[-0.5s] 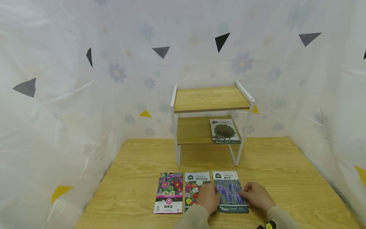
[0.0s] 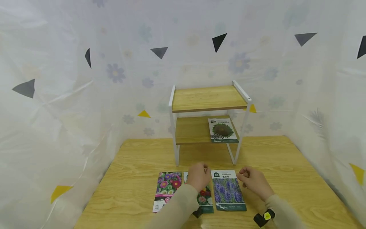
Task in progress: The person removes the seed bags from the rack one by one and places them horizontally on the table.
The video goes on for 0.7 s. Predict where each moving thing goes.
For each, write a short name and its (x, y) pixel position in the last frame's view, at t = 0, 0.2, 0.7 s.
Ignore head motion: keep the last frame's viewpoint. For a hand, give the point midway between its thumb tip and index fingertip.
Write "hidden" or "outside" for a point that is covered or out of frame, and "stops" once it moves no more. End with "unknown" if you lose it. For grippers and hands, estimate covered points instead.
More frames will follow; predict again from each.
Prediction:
left hand: (212, 168) (210, 156) (212, 139)
right hand: (239, 175) (237, 165) (226, 138)

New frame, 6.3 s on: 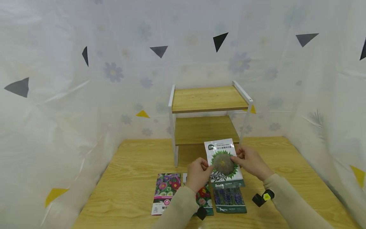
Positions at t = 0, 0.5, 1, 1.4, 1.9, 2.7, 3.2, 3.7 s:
sunflower seed bag: (224, 163) (233, 171) (246, 179) (254, 184) (257, 189) stops
left hand: (213, 167) (222, 174) (235, 181) (244, 186) (247, 190) (252, 197) (252, 200) (253, 201)
right hand: (235, 157) (243, 165) (256, 173) (264, 180) (265, 184) (265, 186) stops

